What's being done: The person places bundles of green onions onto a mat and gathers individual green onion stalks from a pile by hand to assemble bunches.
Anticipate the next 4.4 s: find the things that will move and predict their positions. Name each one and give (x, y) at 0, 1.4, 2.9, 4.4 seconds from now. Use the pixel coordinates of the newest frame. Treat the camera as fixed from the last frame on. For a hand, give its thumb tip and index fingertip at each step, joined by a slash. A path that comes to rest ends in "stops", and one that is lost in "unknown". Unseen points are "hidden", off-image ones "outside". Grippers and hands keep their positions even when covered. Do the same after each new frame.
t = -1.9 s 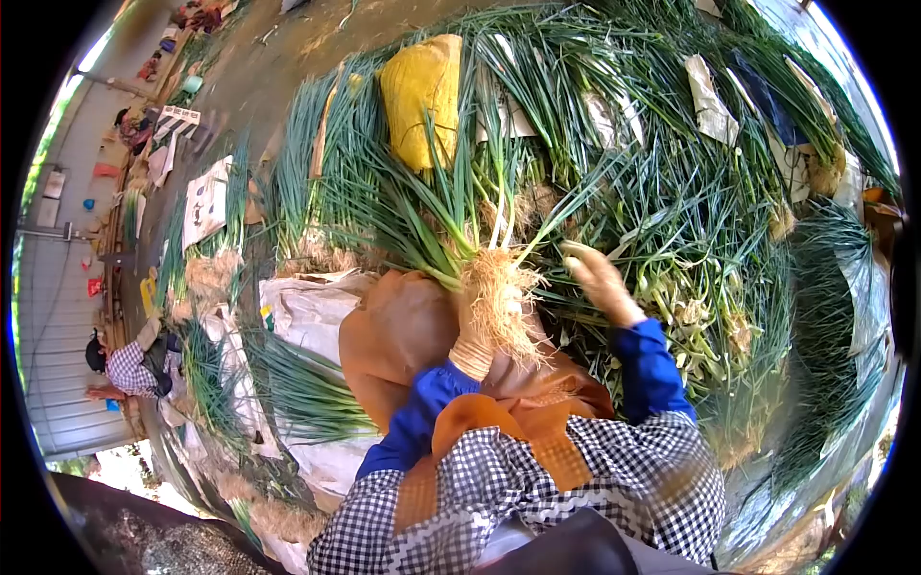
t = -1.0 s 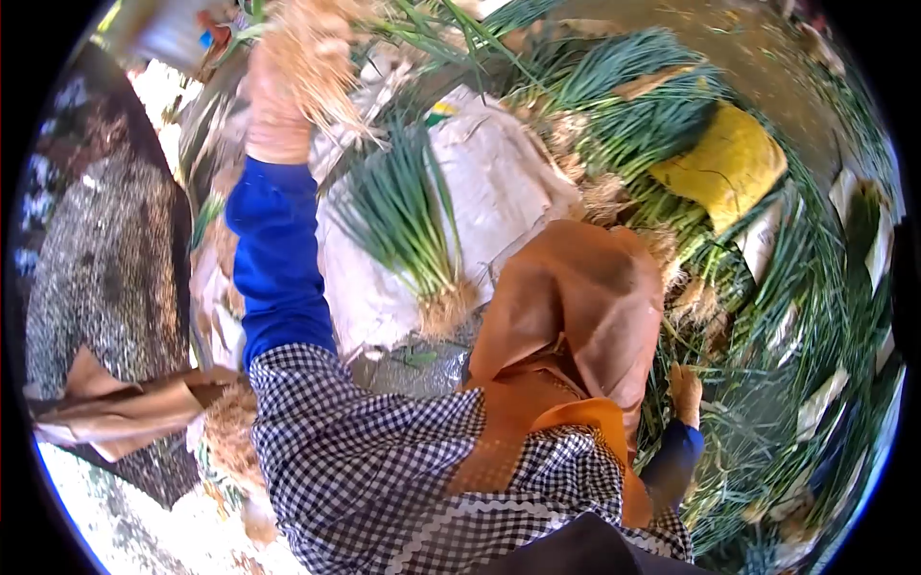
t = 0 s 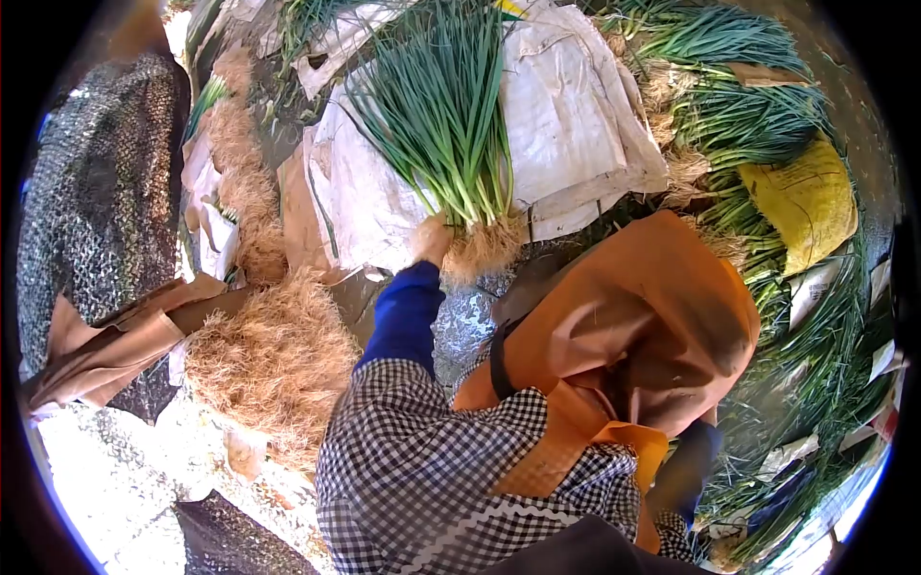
bunch of green onions: (429, 151) (453, 136) hidden hidden
bunch of green onions: hidden hidden (799, 396) (779, 403)
left hand: (448, 228)/(446, 219) (405, 296)/(413, 285) (742, 396)/(746, 387) (735, 397)/(725, 410)
right hand: (692, 371)/(690, 372) (697, 357)/(698, 354) (685, 421)/(678, 421) (762, 390)/(754, 374)

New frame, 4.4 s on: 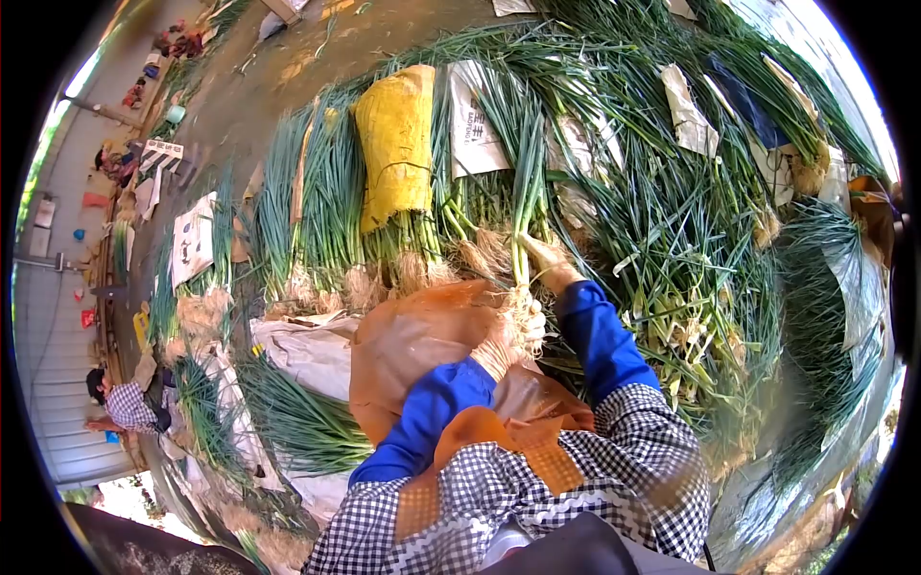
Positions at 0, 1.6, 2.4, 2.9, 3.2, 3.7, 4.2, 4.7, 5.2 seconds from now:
bunch of green onions: (522, 230) (519, 232) (524, 230) (450, 232) (461, 250) (454, 245) (448, 247) (448, 252) (466, 246)
left hand: (520, 290)/(533, 304) (524, 299)/(528, 295) (505, 286)/(521, 290) (522, 300)/(516, 294) (527, 305)/(527, 306) (511, 297)/(518, 299) (508, 303)/(513, 303) (503, 298)/(511, 301) (511, 299)/(518, 294)
right hand: (530, 238)/(521, 244) (569, 290)/(564, 297) (622, 298)/(635, 307) (531, 257)/(536, 264) (524, 280)/(525, 291) (523, 247)/(507, 259) (540, 267)/(539, 288) (512, 276)/(514, 289) (600, 264)/(616, 269)

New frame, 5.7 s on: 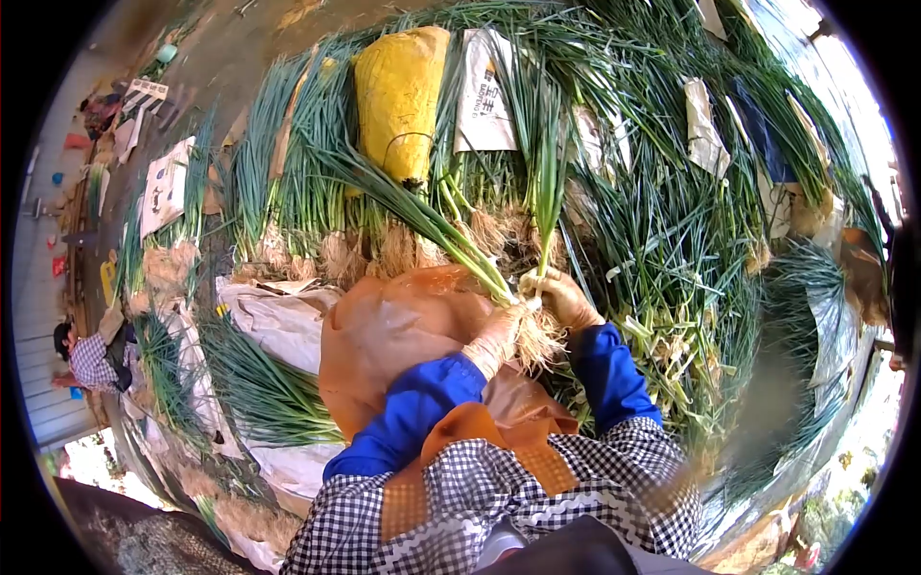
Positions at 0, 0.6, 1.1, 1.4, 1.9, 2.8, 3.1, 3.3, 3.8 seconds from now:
bunch of green onions: (468, 252) (465, 251) (457, 247) (456, 249) (444, 240) (468, 250) (459, 244) stops
left hand: (531, 303)/(529, 304) (523, 302)/(528, 306) (498, 287)/(503, 291) (496, 291)/(499, 291) (491, 278)/(491, 266) (498, 286)/(499, 287) (497, 291)/(501, 291) (508, 297)/(508, 297) (486, 284)/(487, 285)
right hand: (536, 272)/(527, 273) (527, 247)/(518, 260) (613, 292)/(618, 297) (509, 305)/(512, 318) (529, 203)/(546, 204) (628, 299)/(638, 307) (521, 230)/(508, 249) (507, 236)/(507, 248) (646, 309)/(650, 318)

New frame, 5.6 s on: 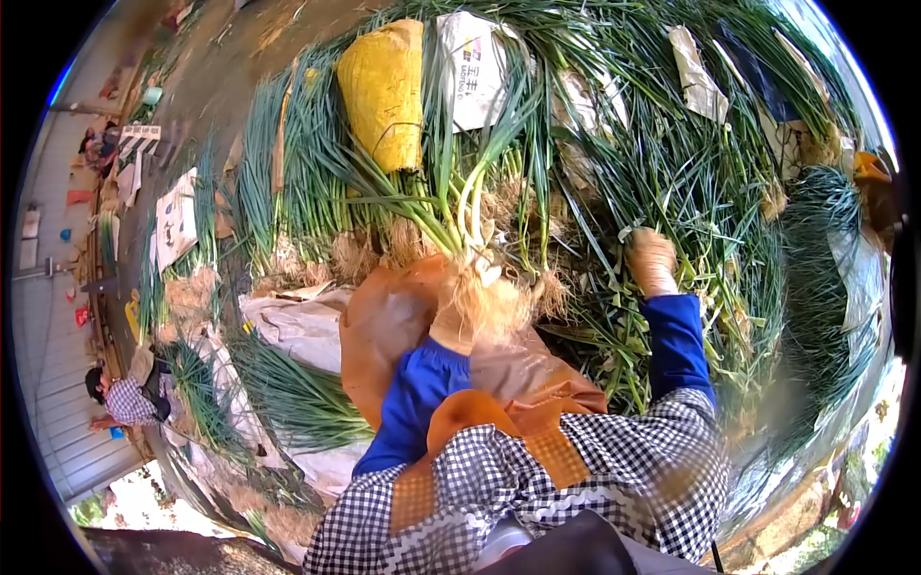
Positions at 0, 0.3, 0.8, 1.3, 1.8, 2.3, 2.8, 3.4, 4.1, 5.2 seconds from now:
bunch of green onions: (453, 223) (451, 226) (465, 233) (469, 231) (464, 231) (455, 234) (415, 232) (391, 226) (383, 237) (442, 255)
left hand: (470, 257)/(479, 255) (488, 269)/(491, 261) (501, 273)/(509, 271) (509, 283)/(515, 278) (492, 274)/(501, 272) (484, 271)/(493, 270) (415, 279)/(431, 276) (393, 259)/(419, 247) (413, 270)/(428, 255) (506, 285)/(506, 276)
right hand: (623, 239)/(637, 246) (531, 236)/(536, 236) (638, 251)/(641, 250) (516, 216)/(514, 227) (587, 259)/(604, 254) (576, 297)/(582, 303) (563, 254)/(567, 253) (535, 192)/(543, 194) (657, 242)/(660, 250) (507, 249)/(496, 248)

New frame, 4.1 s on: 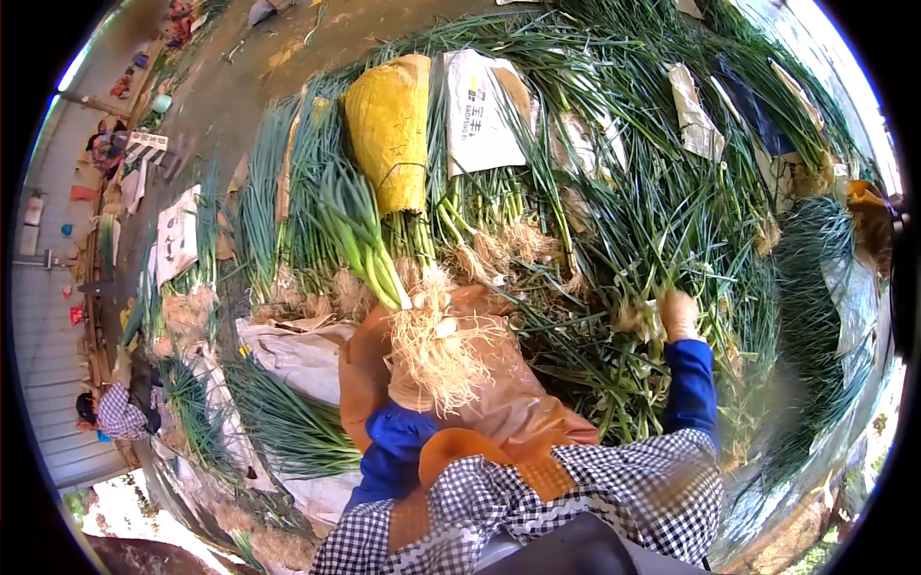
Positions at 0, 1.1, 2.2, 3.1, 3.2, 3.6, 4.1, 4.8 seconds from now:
bunch of green onions: (389, 280) (444, 298) (439, 290) (459, 297) (459, 298) (451, 296) (331, 327) (462, 310)
left hand: (416, 313)/(431, 299) (505, 328)/(505, 319) (496, 332)/(502, 320) (519, 334)/(524, 325) (509, 329)/(515, 320) (496, 325)/(507, 316) (357, 362)/(364, 361) (527, 339)/(535, 332)
right hand: (651, 284)/(654, 292) (507, 296)/(496, 293) (534, 217)/(536, 211) (527, 283)/(527, 295) (536, 319)/(532, 332) (531, 276)/(518, 282) (575, 345)/(593, 331) (519, 308)/(507, 305)

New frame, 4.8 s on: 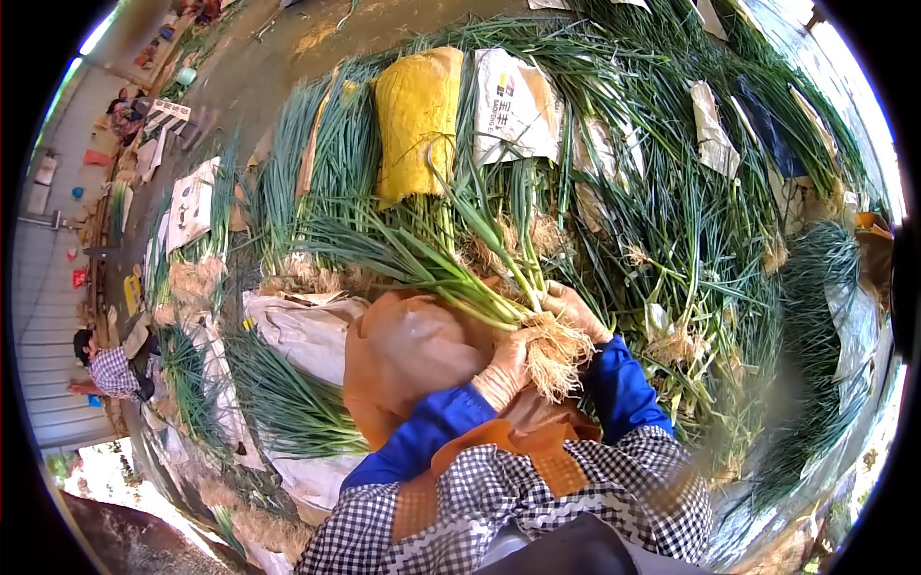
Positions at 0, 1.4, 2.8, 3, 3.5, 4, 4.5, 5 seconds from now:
bunch of green onions: (482, 290) (468, 290) (370, 264) (377, 264) (404, 280) (459, 292) (475, 298) (475, 297)
clump of green onions with muddy roots: (544, 201) (544, 201) (547, 195) (563, 238) (561, 236) (572, 276) (552, 281) (558, 289)
left hand: (542, 324)/(550, 319) (522, 322)/(534, 311) (399, 278)/(415, 262) (414, 281)/(428, 267) (457, 303)/(468, 289) (534, 326)/(541, 318) (546, 335)/(554, 332) (542, 330)/(546, 322)
right hand: (538, 292)/(526, 290) (576, 332)/(581, 354) (550, 234)/(546, 231) (573, 278)/(575, 271) (566, 255)/(580, 265) (616, 304)/(609, 316) (564, 322)/(556, 325) (577, 342)/(564, 340)

